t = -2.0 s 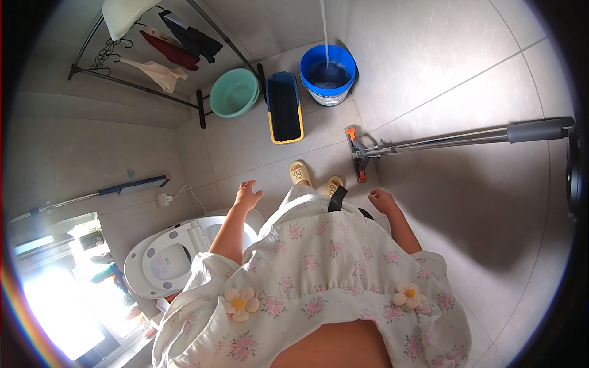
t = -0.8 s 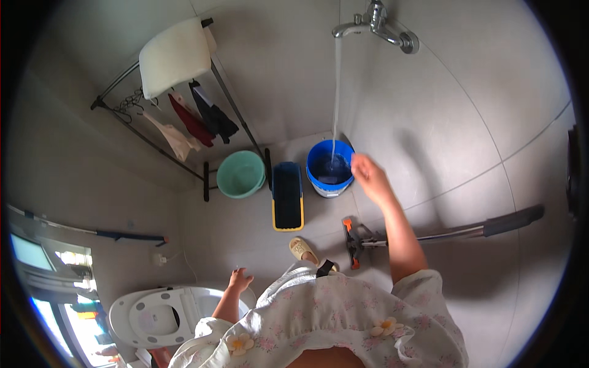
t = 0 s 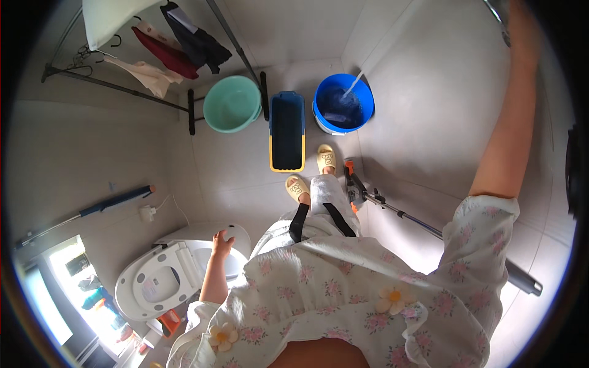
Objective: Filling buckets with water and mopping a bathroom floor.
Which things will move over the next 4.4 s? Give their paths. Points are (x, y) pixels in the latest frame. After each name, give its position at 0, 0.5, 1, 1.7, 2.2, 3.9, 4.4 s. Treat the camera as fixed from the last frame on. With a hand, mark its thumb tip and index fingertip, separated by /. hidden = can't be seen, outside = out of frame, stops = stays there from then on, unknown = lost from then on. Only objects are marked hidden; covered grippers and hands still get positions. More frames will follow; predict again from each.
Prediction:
round blue bucket: (343, 104) (343, 104) (343, 104) (347, 106) (338, 100) (286, 210) (260, 235)
left hand: (234, 238)/(225, 231) (256, 215)/(248, 206) (278, 196)/(273, 189) (268, 207)/(264, 201) (258, 189)/(251, 185) (319, 241)/(320, 227) (270, 249)/(274, 245)

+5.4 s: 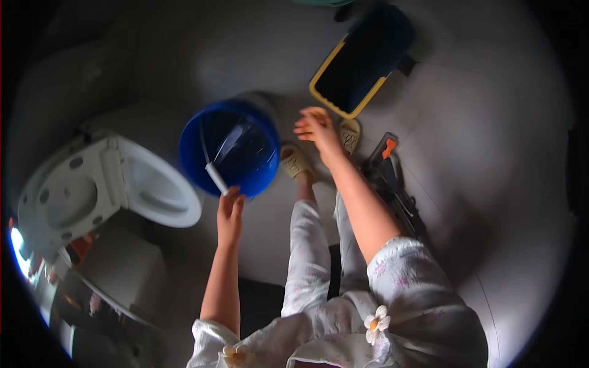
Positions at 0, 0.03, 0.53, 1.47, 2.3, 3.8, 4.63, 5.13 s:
round blue bucket: (230, 147) (234, 143) (240, 137) stops
rectangular blue and yellow mop bucket: (362, 61) (362, 61) (374, 63) (462, 89) (456, 95) stops
grey and orange mop with metal pole: (398, 193) (398, 193) (398, 193) (398, 193) (398, 193) (398, 193) (457, 287) (448, 314)
left hand: (243, 196)/(240, 185) (246, 196)/(242, 184) (219, 197)/(208, 181) (260, 211)/(254, 192) (243, 192)/(219, 159) (215, 201)/(198, 184) (292, 218)/(283, 190) (426, 309)/(422, 306)
right hand: (298, 121)/(298, 117) (325, 113)/(327, 112) (373, 107)/(374, 108) (446, 134)/(456, 127) unknown

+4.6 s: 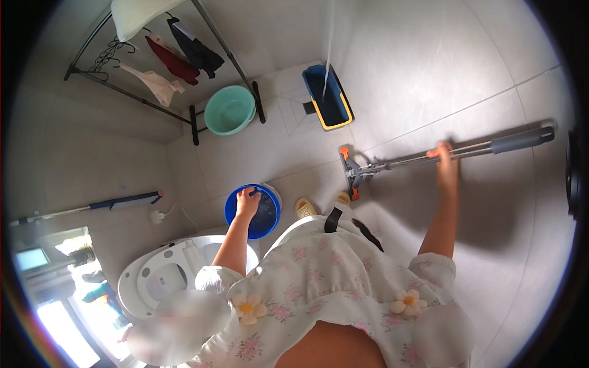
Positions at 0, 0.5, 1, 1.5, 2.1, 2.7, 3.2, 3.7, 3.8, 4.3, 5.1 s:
grey and orange mop with metal pole: (437, 155) (455, 179) (438, 166) (403, 151) (371, 147) (375, 145) (384, 122) (288, 17) (277, 17) (286, 28) (394, 75)
left hand: (258, 194)/(251, 190) (381, 181)/(384, 185) (384, 125)/(385, 129) (361, 104)/(357, 106) (346, 108)/(345, 111) (343, 109)/(341, 111) (337, 96)/(339, 99) (272, 101)/(282, 102) (243, 144)/(249, 143) (226, 182)/(229, 183) (362, 70)/(366, 73)
right hand: (442, 144)/(435, 153) (535, 206)/(514, 206) unknown

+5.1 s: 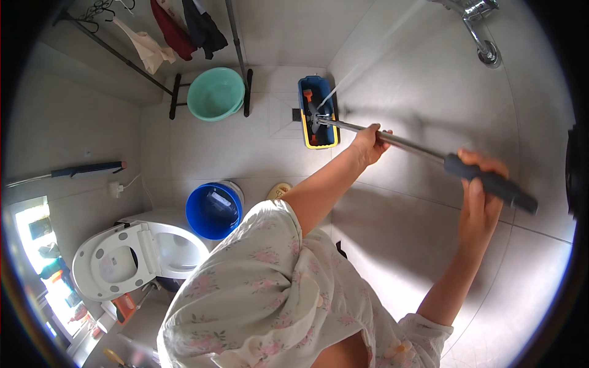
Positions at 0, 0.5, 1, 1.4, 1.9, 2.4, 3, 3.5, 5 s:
grey and orange mop with metal pole: (410, 147) (300, 77) (290, 70) (250, 58) (261, 47) (205, 58) (265, 29) (380, 42) (356, 28)
left hand: (378, 123)/(381, 127) (303, 75)/(303, 89) (273, 67)/(272, 75) (261, 61)/(262, 71) (267, 51)/(266, 67) (258, 42)/(269, 58) (300, 32)/(294, 48) (386, 64)/(379, 66) (370, 47)/(362, 55)
right hand: (476, 181)/(484, 164) (256, 24)/(274, 22) (186, 44)/(189, 35) (173, 47)/(176, 42) (174, 25)/(174, 26) (222, 24)/outside outside outside outside

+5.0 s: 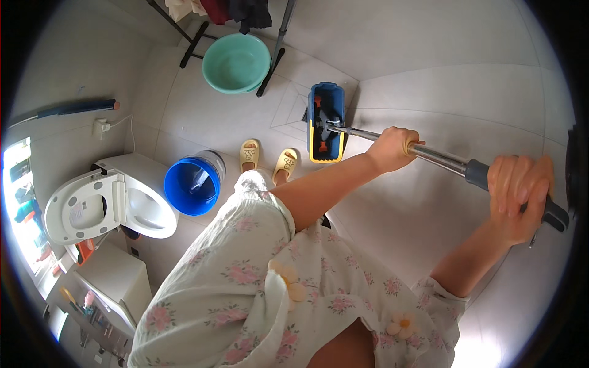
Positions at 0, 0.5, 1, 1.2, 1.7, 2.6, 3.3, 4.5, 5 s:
rectangular blue and yellow mop bucket: (326, 122) (326, 122) (326, 122) (326, 122) (326, 122) (326, 122) (326, 122) (322, 128) (309, 126)
grey and orange mop with metal pole: (428, 154) (419, 142) (431, 143) (433, 156) (436, 154) (427, 153) (359, 212) (336, 189) (336, 180)
left hand: (423, 147)/(410, 149) (417, 139)/(410, 139) (422, 142)/(415, 141) (432, 156)/(426, 156) (425, 153)/(424, 151) (420, 153)/(417, 151) (363, 241)/(366, 236) (300, 134)/(295, 131) (283, 130)/(276, 129)
right hand: (546, 184)/(525, 196) (550, 169)/(524, 181) (553, 154)/(539, 171) (558, 187)/(548, 201) (554, 169)/(547, 185) (540, 168)/(518, 184) (356, 236)/(368, 228) (326, 241)/(323, 243) (325, 244)/(323, 242)

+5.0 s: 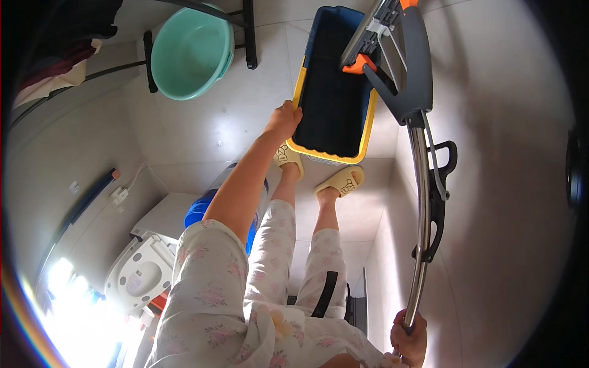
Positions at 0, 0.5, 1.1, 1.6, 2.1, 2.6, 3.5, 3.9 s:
rectangular blue and yellow mop bucket: (335, 86) (339, 85) (337, 88) (352, 79) (355, 80) (343, 86) stops
grey and orange mop with metal pole: (421, 179) (392, 199) (394, 188) (386, 169) (395, 204) (380, 178) (355, 188) (340, 170)
left hand: (300, 107)/(291, 110) (325, 126)/(311, 127) (330, 131)/(321, 139) (345, 120)/(334, 123) (336, 119)/(327, 126) (318, 125)/(309, 130) (325, 152)/(320, 154) (343, 147)/(346, 153)
right hand: (398, 324)/(397, 319) (388, 346)/(384, 346) (386, 313)/(390, 315) (375, 261)/(377, 259) (396, 361)/(401, 360) (373, 305)/(377, 304) (348, 300)/(355, 300) (336, 267)/(343, 263)

